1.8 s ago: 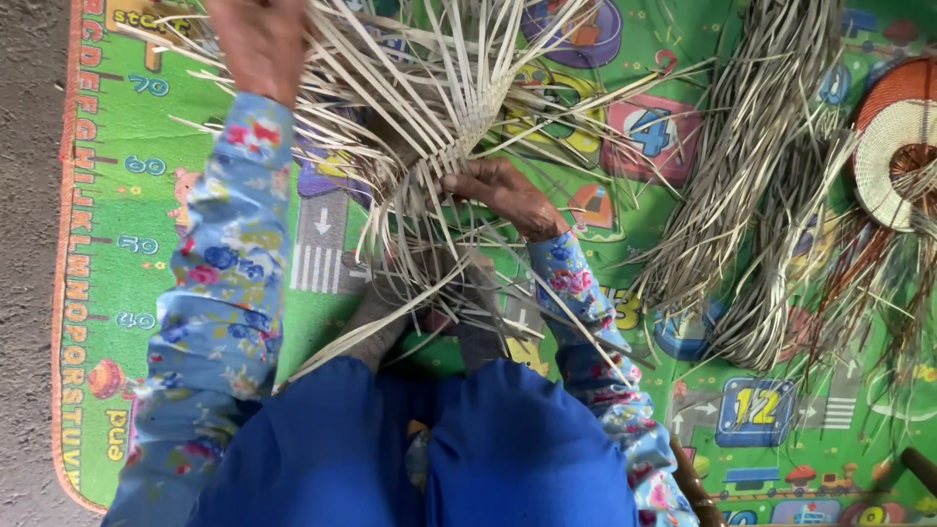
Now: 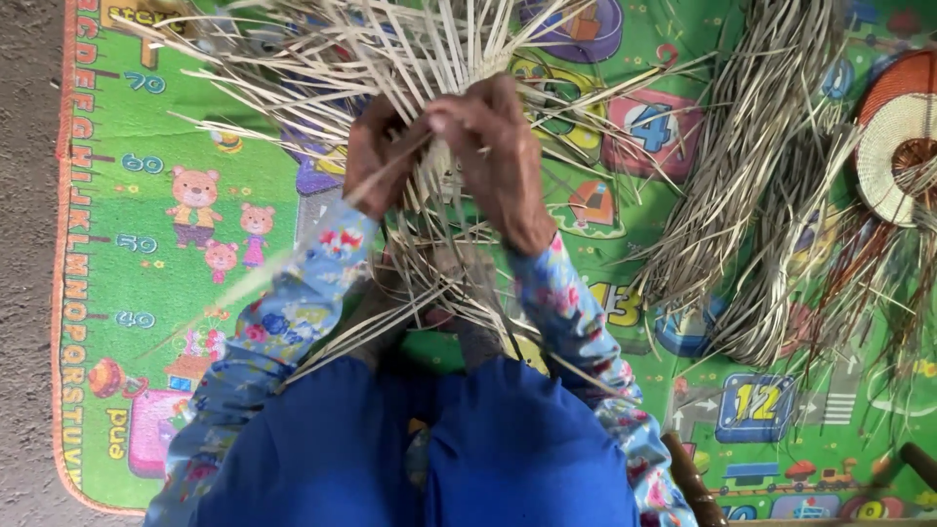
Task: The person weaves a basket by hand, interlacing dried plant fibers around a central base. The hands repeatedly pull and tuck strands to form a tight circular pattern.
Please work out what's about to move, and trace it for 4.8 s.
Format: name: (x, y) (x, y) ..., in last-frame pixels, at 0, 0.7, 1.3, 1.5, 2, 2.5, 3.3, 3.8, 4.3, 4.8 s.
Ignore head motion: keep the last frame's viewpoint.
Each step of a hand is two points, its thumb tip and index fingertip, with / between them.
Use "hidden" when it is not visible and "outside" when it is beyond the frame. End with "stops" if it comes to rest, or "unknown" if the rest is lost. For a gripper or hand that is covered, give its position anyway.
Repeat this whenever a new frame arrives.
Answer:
left hand: (406, 118)/(401, 121) (419, 138)/(421, 135) (420, 136)/(422, 130) (415, 138)/(424, 136) (414, 143)/(431, 138) (425, 150)/(442, 142) (417, 138)/(429, 135) (419, 136)/(422, 131) (412, 122)/(421, 119) (426, 133)/(433, 130)
right hand: (439, 127)/(430, 112) (448, 121)/(451, 105) (430, 172)/(425, 154) (448, 148)/(433, 123) (443, 136)/(439, 125) (435, 147)/(426, 132) (431, 141)/(426, 127) (433, 137)/(418, 128) (444, 174)/(438, 158) (437, 137)/(428, 113)

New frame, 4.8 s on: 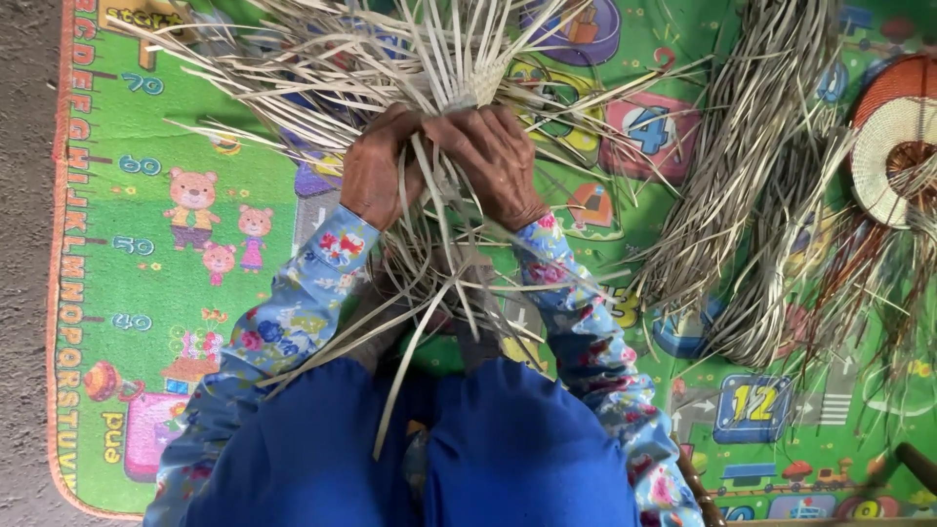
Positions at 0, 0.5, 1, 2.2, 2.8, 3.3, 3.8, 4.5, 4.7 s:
partly woven straw basket: (447, 102) (444, 109) (442, 116) (445, 111) (434, 118) (440, 114) stops
left hand: (429, 134)/(435, 132) (421, 171)/(432, 130) (427, 140)/(436, 137) (436, 111)/(420, 130) outside/(330, 25) (436, 117)/(423, 142) (440, 120)/(412, 156) (384, 115)/(379, 125) (362, 131)/(363, 142)
right hand: (440, 139)/(431, 114) (448, 168)/(446, 160) (429, 85)/(425, 71) (462, 147)/(448, 150) (420, 181)/(421, 210) (450, 144)/(449, 107) (443, 118)/(450, 123) (431, 154)/(415, 142) (442, 128)/(441, 106)

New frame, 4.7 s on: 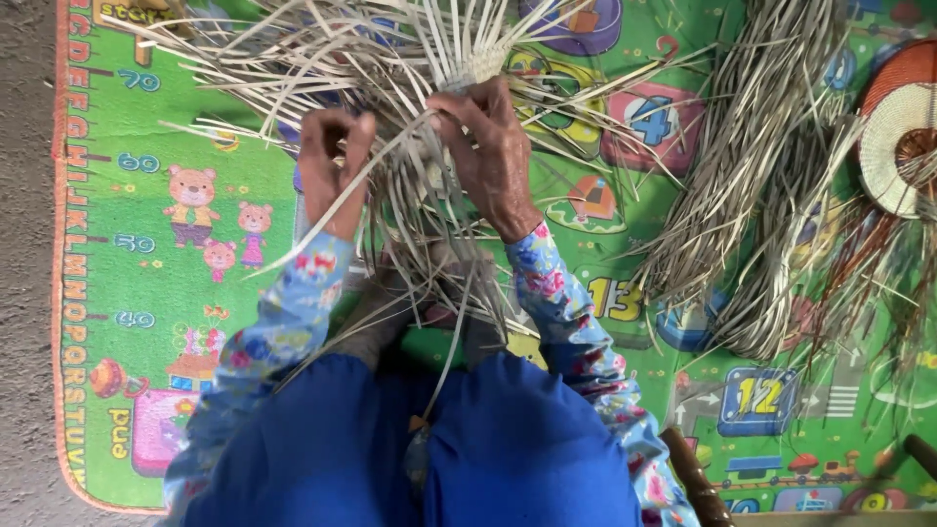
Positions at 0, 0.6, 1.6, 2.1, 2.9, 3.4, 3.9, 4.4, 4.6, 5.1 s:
left hand: (355, 124)/(357, 135) (399, 124)/(392, 136) (416, 142)/(424, 142) (412, 156)/(435, 133) (417, 134)/(424, 124) (432, 143)/(440, 136) (429, 136)/(432, 140) (412, 131)/(430, 122) (423, 125)/(423, 122) (428, 132)/(434, 126)
right hand: (436, 119)/(435, 97) (440, 125)/(432, 94) (439, 125)/(432, 129) (424, 129)/(442, 130) (432, 166)/(434, 167) (432, 128)/(442, 130) (443, 158)/(429, 142) (434, 149)/(428, 128) (440, 175)/(426, 153) (438, 128)/(440, 117)

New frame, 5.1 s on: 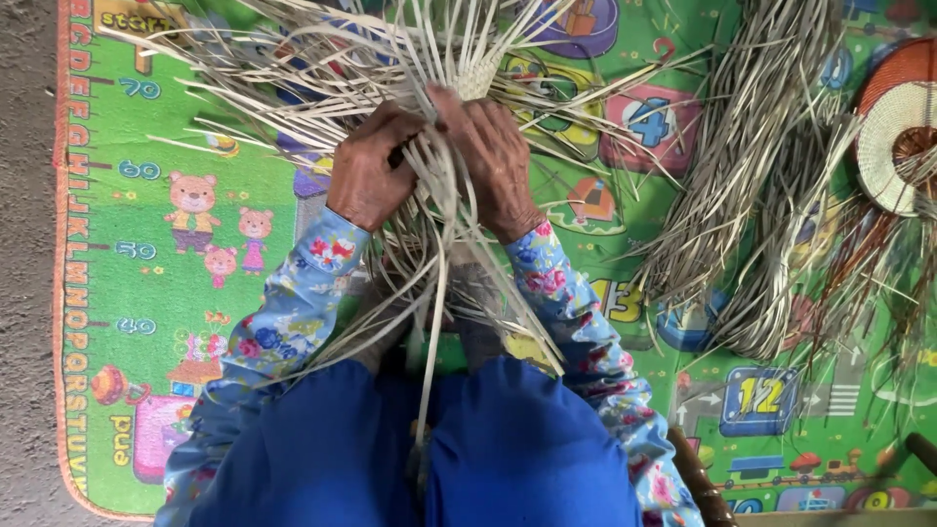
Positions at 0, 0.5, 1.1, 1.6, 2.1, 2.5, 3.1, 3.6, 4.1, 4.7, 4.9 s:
partly woven straw basket: (444, 100) (441, 106) (440, 114) (442, 104) (430, 100) (428, 106) (409, 109) (421, 103) (335, 61) (365, 68) (378, 55)
left hand: (427, 137)/(433, 132) (422, 129)/(427, 123) (431, 159)/(438, 146) (414, 144)/(425, 122) (401, 108)/(390, 115) (379, 64)/(368, 84) (289, 34)/(292, 59) (418, 111)/(402, 135) (223, 6)/outside (361, 16)/(362, 21) outside/(318, 43)
right hand: (437, 133)/(438, 123) (438, 184)/(433, 165) (396, 54)/(387, 30) (423, 129)/(429, 115) (354, 204)/(397, 115) (390, 168)/(400, 177) (392, 170)/(401, 183) (397, 166)/(403, 175) (436, 166)/(470, 133) (412, 153)/outside (326, 134)/outside

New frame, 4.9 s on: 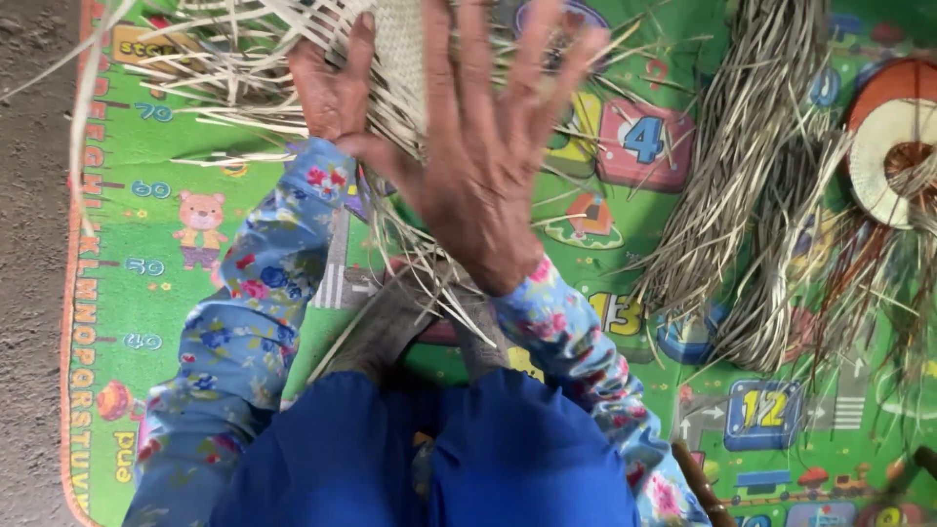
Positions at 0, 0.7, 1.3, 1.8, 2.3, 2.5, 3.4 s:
partly woven straw basket: (384, 73) (403, 91) (419, 105) (438, 139) (447, 131) (450, 130) (414, 131)
right hand: (334, 147)/(439, 3) (411, 175)/(450, 102) (607, 126)/(583, 78) (434, 159)/(414, 149) (437, 161)/(415, 134) (434, 159)/(413, 126) unknown

